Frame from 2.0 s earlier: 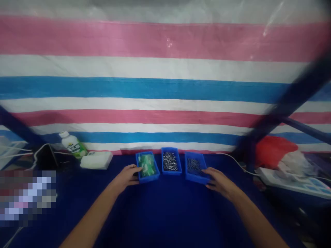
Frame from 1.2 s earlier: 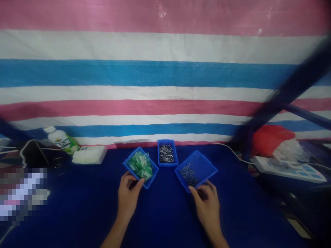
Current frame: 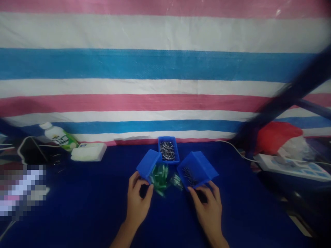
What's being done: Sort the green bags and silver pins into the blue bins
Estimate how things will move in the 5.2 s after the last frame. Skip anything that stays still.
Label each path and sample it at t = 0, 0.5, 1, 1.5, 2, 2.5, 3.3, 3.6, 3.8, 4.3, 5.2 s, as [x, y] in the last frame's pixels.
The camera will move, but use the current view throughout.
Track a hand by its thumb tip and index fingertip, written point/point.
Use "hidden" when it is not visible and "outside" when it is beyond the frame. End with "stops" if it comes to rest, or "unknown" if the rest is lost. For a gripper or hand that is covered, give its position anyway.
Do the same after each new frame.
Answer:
blue plastic bin: [149, 166] [152, 169] [144, 172] [138, 151] [149, 150] stops
blue plastic bin: [198, 170] [198, 170] [198, 169] [199, 170] [199, 170] [199, 170] [192, 176] [179, 180] [179, 181] [190, 179] [189, 154]
bunch of green bags: [161, 178] [170, 193] [168, 193] [166, 198] [166, 198] [166, 198] [167, 195] [162, 196] stops
small bunch of thin silver pins: [189, 175] [188, 175] [188, 174] [188, 175] [188, 174] [189, 174] [185, 178] [171, 186] [166, 193] stops
left hand: [150, 184]/[149, 185] [150, 186]/[149, 186] [145, 188]/[141, 182] [139, 166]/[132, 163] [140, 148]/[140, 147] [144, 158]/[134, 147] [172, 210]/[161, 180] [172, 207]/[157, 178] [172, 206]/[156, 177] [172, 206]/[157, 177] [168, 203]/[158, 179]
right hand: [191, 189]/[195, 189] [191, 189]/[195, 189] [192, 189]/[195, 189] [192, 188]/[195, 189] [192, 188]/[196, 190] [193, 189]/[197, 190] [187, 196]/[192, 194] [182, 199]/[183, 196] [182, 199]/[183, 195] [189, 195]/[192, 191] [181, 145]/[184, 141]

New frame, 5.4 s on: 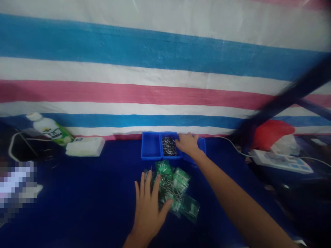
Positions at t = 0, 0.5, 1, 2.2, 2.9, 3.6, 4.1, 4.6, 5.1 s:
blue plastic bin: [170, 145] [173, 139] [180, 159] [186, 168] [182, 167] [177, 171] [177, 171] [191, 161] [176, 139]
large bunch of silver pins: [169, 146] [172, 141] [178, 159] [173, 180] [168, 184] [164, 189] stops
left hand: [166, 196]/[160, 175] [165, 221]/[161, 194] [170, 215]/[164, 189] [177, 205]/[160, 176] [175, 203]/[155, 176] [174, 202]/[160, 177] [173, 201]/[161, 178] [177, 207]/[167, 180] [178, 212]/[170, 183]
right hand: [177, 139]/[178, 140] [181, 132]/[180, 132] [191, 149]/[191, 142] [187, 177]/[197, 175] [183, 183]/[191, 184] [175, 186]/[184, 187] [171, 191]/[186, 185] [196, 166]/[209, 164] [183, 130]/[184, 121]

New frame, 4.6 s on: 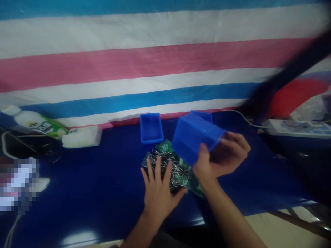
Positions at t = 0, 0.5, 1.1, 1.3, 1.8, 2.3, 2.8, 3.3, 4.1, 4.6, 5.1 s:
blue plastic bin: [195, 139] [177, 118] [175, 125] stops
blue plastic bin: [203, 117] [203, 117] [203, 117] [202, 126] [200, 124] [197, 123] stops
small green bag of parts: hidden [186, 159] [186, 159] [186, 159] [186, 159] [189, 158] [174, 144] [181, 136] [173, 151] [168, 156] [171, 158]
left hand: [183, 186]/[170, 161] [184, 190]/[173, 164] [178, 159]/[168, 142] [162, 147]/[152, 135] [159, 148]/[152, 135] [158, 165]/[157, 154] [167, 143]/[168, 147] [180, 137]/[176, 144] [158, 152]/[162, 140] [154, 168]/[165, 152] [159, 157]/[162, 154]
right hand: [202, 144]/[218, 140] [184, 106]/[184, 95] [193, 110]/[195, 100] [202, 130]/[210, 123] [201, 134]/[210, 120] [197, 150]/[198, 152] [177, 147]/[176, 138] [182, 144]/[183, 146] [183, 153]/[180, 151] [178, 158]/[175, 156] [177, 159]/[184, 167]

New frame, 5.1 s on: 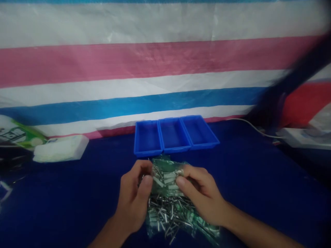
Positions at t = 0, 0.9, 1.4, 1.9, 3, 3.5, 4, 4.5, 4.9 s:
small green bag of parts: [167, 178] [169, 182] [169, 183] [169, 181] [164, 171] [168, 164] [154, 144] [147, 134] [147, 134]
left hand: [149, 175]/[155, 171] [165, 186]/[160, 202] [166, 188]/[162, 201] [166, 185]/[159, 198] [142, 185]/[163, 173] [151, 196]/[165, 173] [151, 177]/[148, 147] [154, 170]/[159, 161] [158, 174]/[163, 169]
right hand: [175, 179]/[185, 194] [174, 182]/[181, 197] [175, 181]/[186, 195] [173, 179]/[182, 191] [177, 188]/[168, 177] [181, 178]/[173, 171] [177, 173]/[168, 165] [168, 178]/[167, 163] [171, 173]/[175, 178]

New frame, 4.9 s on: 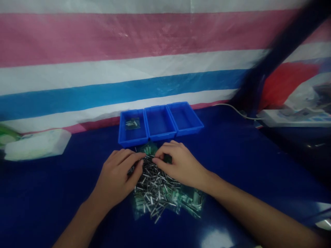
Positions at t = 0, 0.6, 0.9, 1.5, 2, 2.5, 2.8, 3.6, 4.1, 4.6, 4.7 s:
single silver pin: [149, 156] [149, 158] [147, 157] [173, 134] [180, 125] [181, 131] [183, 129] [168, 133] [162, 130] [164, 127] [164, 127]
left hand: [140, 161]/[146, 156] [144, 164]/[146, 162] [139, 162]/[142, 162] [137, 166]/[142, 161] [139, 166]/[145, 164] [140, 166]/[145, 164] [142, 167]/[147, 164] [142, 167]/[148, 165] [144, 171]/[151, 168] [148, 174]/[155, 173] [147, 175]/[154, 172]
right hand: [154, 159]/[158, 163] [153, 156]/[152, 152] [153, 154]/[152, 154] [171, 134]/[172, 133] [178, 125]/[176, 133] [179, 122]/[182, 135] [180, 120]/[184, 133] [175, 124]/[176, 136] [166, 131]/[168, 142] [166, 130]/[166, 139] [166, 131]/[166, 138]

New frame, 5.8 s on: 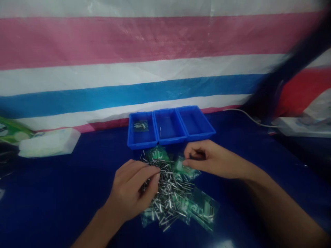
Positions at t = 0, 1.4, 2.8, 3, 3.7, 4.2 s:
small green bag of parts: [186, 168] [161, 165] [158, 166] [159, 165] [159, 166] [145, 154]
left hand: [155, 174]/[162, 172] [160, 175]/[158, 172] [158, 171]/[157, 180] [156, 171]/[159, 179] [159, 174]/[157, 180] [143, 156]/[143, 161]
right hand: [183, 162]/[191, 165] [166, 173]/[179, 180] [163, 178]/[168, 186] [164, 174]/[170, 184] [164, 177]/[173, 186] [173, 152]/[175, 159]

